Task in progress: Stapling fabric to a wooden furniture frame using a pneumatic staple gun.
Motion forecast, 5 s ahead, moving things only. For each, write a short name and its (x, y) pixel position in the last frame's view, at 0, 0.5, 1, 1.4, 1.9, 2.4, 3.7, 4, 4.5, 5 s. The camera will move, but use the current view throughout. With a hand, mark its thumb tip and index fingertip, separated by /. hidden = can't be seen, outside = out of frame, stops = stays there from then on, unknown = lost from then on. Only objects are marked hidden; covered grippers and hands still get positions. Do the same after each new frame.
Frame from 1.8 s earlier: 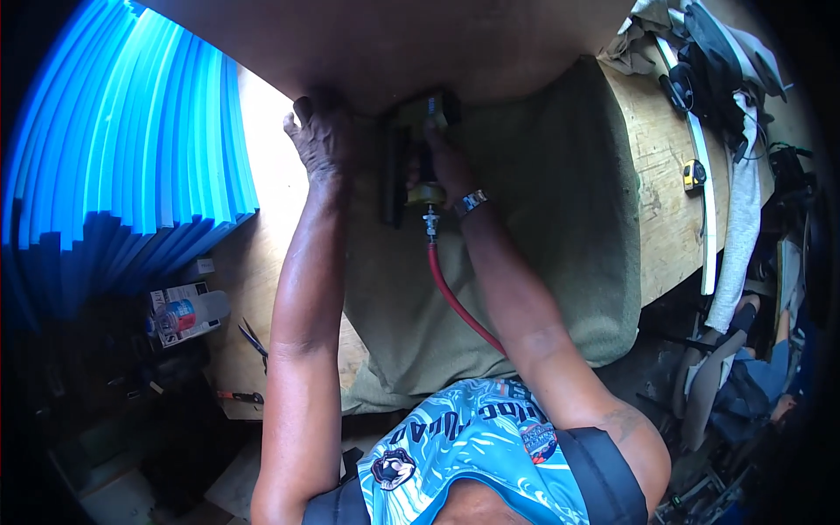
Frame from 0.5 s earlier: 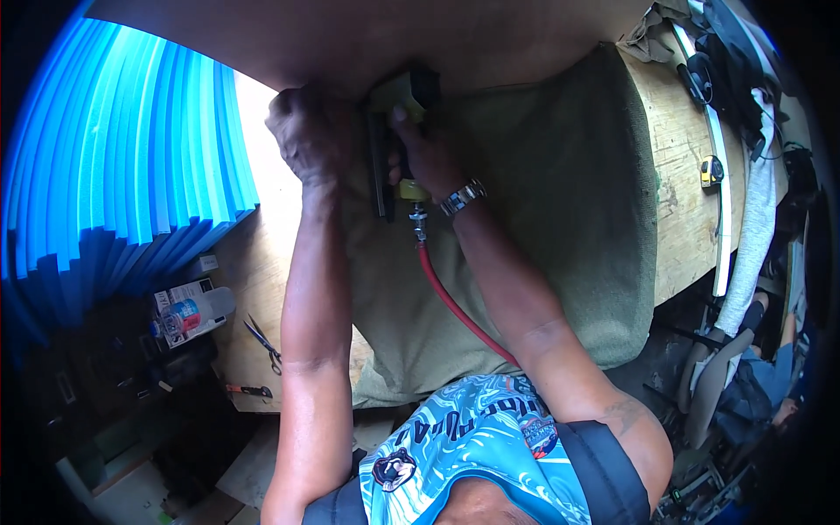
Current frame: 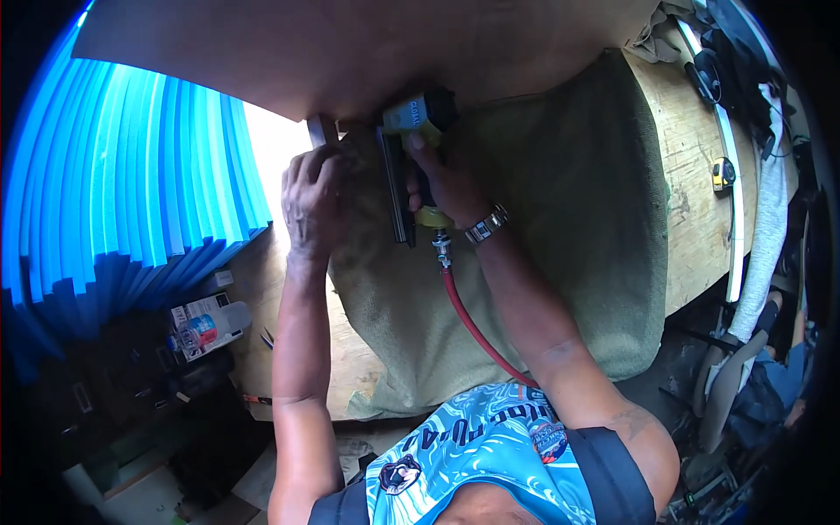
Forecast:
yellow pneumatic staple gun: (415, 151) (400, 152) (393, 145) (394, 127) (363, 144) (352, 150) (348, 129) (329, 127) (323, 123) (499, 333)
olive green fabric: (505, 249) (506, 255) (503, 249) (473, 257) (476, 260) (475, 272) (474, 261) (479, 262) (484, 268) (475, 270)
left hand: (341, 174)/(338, 158) (308, 117)/(304, 110) (296, 121)/(302, 134) (306, 120)/(293, 116) (316, 121)/(308, 114) (320, 120)/(324, 108) (317, 115)/(324, 123) (322, 113)/(329, 124) (322, 112)/(331, 114) (347, 127)/(329, 106)
right hand: (410, 137)/(407, 166) (395, 132)/(391, 166) (386, 127)/(386, 163) (391, 120)/(407, 146) (365, 140)/(393, 143) (357, 149)/(394, 155) (348, 137)/(391, 138) (333, 135)/(373, 138) (322, 135)/(363, 129) (513, 363)/(521, 337)

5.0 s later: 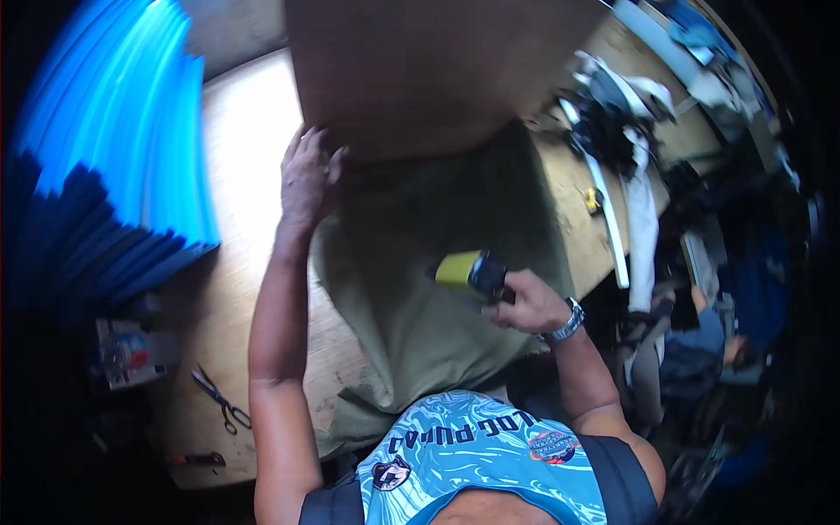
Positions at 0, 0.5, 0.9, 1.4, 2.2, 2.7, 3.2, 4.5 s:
yellow pneumatic staple gun: (475, 276) (613, 308) (571, 267) (582, 269) stops
olive green fabric: (427, 269) (445, 275) (429, 281) (437, 288) (446, 313) (453, 301) (448, 300) (467, 318)
left hand: (336, 151)/(322, 133) (321, 263)/(294, 246) (353, 393)/(337, 398) (339, 424)/(319, 424) (422, 412)/(423, 407) (454, 398)/(459, 380) (446, 394)/(447, 386) (471, 396)/(482, 387)
right hand: (485, 308)/(481, 296) (603, 320)/(607, 304) (565, 282)/(574, 255) (547, 366)/(542, 364) (523, 375)/(526, 381) (492, 404)/(493, 382) (472, 392)/(463, 374) (487, 385)/(486, 382)

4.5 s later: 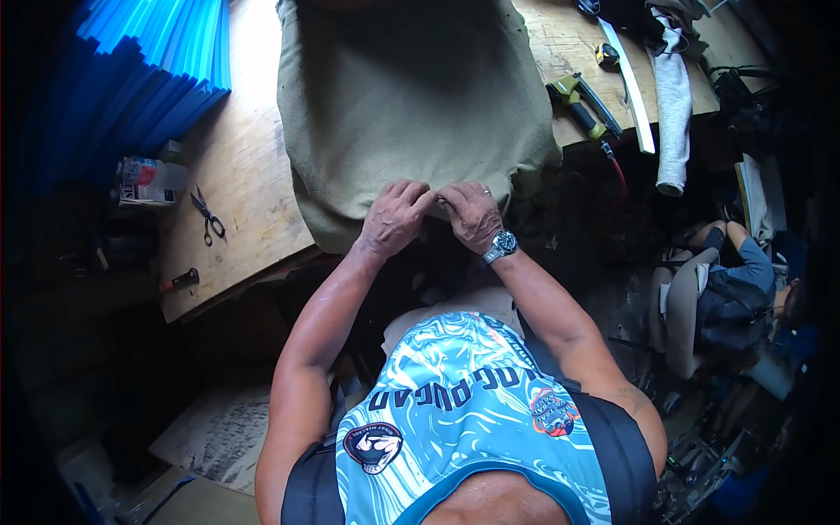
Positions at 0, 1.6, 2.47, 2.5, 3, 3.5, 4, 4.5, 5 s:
olive green fabric: (413, 112) (429, 133) (425, 136) (424, 137) (429, 136) (429, 124) (433, 116) (441, 120) (440, 122)
left hand: (423, 211)/(433, 197) (445, 184)/(442, 163) (499, 217)/(492, 171) (499, 218)/(493, 173) (491, 205)/(507, 176) (496, 182)/(507, 156) (493, 196)/(508, 167) (525, 204)/(528, 163) (523, 204)/(528, 169)
right hand: (446, 204)/(442, 195) (464, 226)/(467, 225) (516, 194)/(521, 204) (517, 197)/(523, 208) (524, 190)/(525, 214) (528, 172)/(531, 199) (533, 190)/(528, 188) (533, 189)/(531, 180) (531, 194)/(531, 180)

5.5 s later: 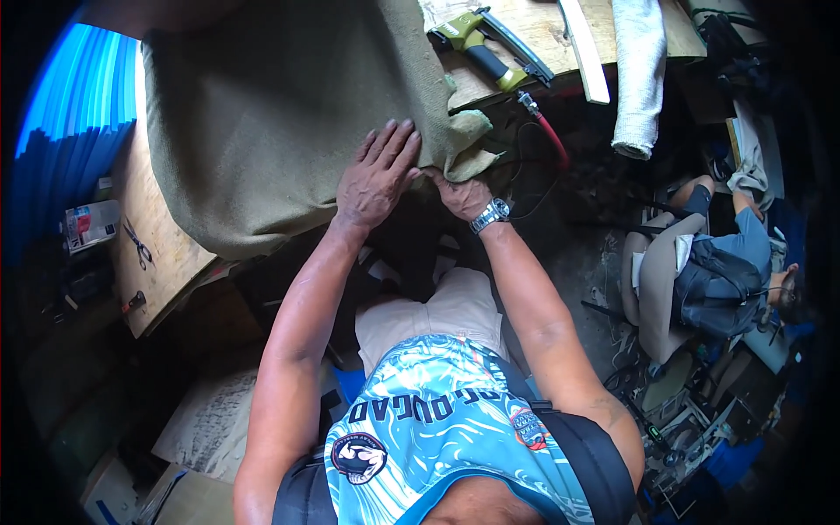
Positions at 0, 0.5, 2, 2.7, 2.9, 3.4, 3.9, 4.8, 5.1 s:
yellow pneumatic staple gun: (488, 47) (478, 43) (432, 220) (439, 235) (464, 265) (542, 213) (526, 70) (478, 28) (482, 21)
olive green fabric: (295, 112) (292, 110) (294, 121) (283, 117) (279, 129) (290, 100) stops
left hand: (418, 173)/(417, 135) (417, 169)/(396, 121) (403, 164)/(399, 116) (406, 164)/(396, 116) (369, 203)/(343, 170) (229, 213)/(211, 212) (245, 234)/(242, 243) (251, 238)/(248, 244) (252, 239)/(242, 243)
right hand: (427, 174)/(434, 150) (502, 78)/(513, 60) (438, 235)/(443, 200) (447, 252)/(452, 219) (462, 288)/(475, 258) (526, 225)/(541, 213) (529, 94)/(545, 57) (485, 59)/(489, 21) (486, 52)/(491, 16)

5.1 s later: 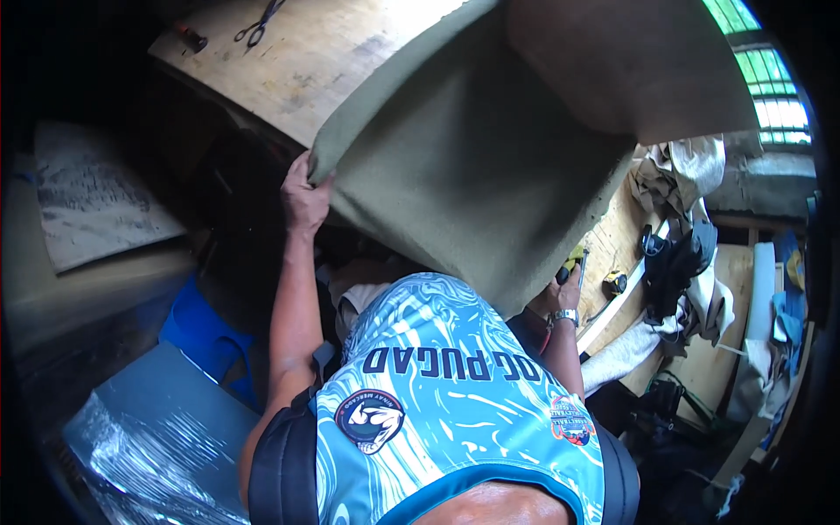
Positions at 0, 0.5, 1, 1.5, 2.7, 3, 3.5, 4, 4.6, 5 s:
yellow pneumatic staple gun: (574, 265) (651, 261) (407, 225) (358, 204) (427, 326) (449, 348) (451, 347) (407, 366) (348, 385) (354, 368)
olive green fabric: (466, 164) (466, 172) (467, 151) (483, 132) (473, 162) (473, 162) (448, 162) (460, 165) (467, 179) (443, 149)
left hand: (330, 171)/(321, 161) (329, 176)/(325, 169) (341, 175)/(338, 166) (346, 174)/(346, 167) (391, 259)/(387, 251) (412, 227)/(419, 203) (360, 218)/(361, 217) (347, 188)/(361, 186) (409, 250)/(407, 251) (370, 230)/(388, 218)
right hand: (552, 277)/(578, 265) (633, 271)/(634, 271) (428, 255)/(412, 202) (372, 217)/(364, 187) (415, 346)/(432, 342) (439, 363)/(449, 364) (445, 359)/(453, 358) (392, 375)/(406, 376) (334, 395)/(355, 394) (341, 381)/(369, 370)

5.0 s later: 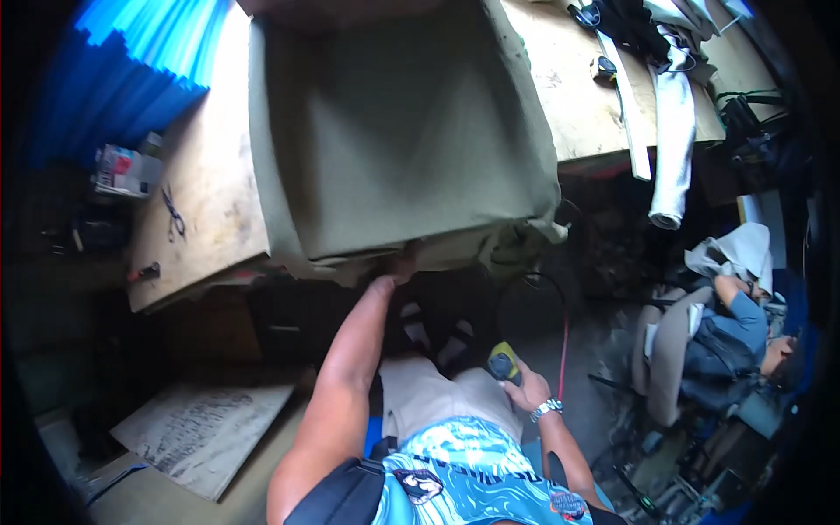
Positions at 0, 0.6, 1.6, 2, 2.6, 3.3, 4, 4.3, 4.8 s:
yellow pneumatic staple gun: (504, 365) (483, 325) (455, 341) (452, 316) (443, 299) (428, 300) (412, 317) (430, 337) (409, 331)
olive green fabric: (394, 144) (382, 153) (364, 119) (378, 114) (359, 115) (354, 116) (351, 136) (361, 151) (354, 137)
left hand: (411, 253)/(413, 230) (412, 234)/(403, 215) (408, 207)/(397, 185) (416, 213)/(414, 192) (406, 214)/(404, 196) (406, 224)/(403, 207) (423, 237)/(420, 221) (365, 246)/(384, 236) (374, 240)/(377, 228)
right hand: (503, 385)/(518, 354) (479, 349)/(498, 319) (456, 356)/(469, 332) (448, 325)/(467, 305) (436, 308)/(458, 284) (423, 305)/(443, 289) (411, 335)/(426, 300) (428, 354)/(436, 320) (406, 345)/(424, 310)

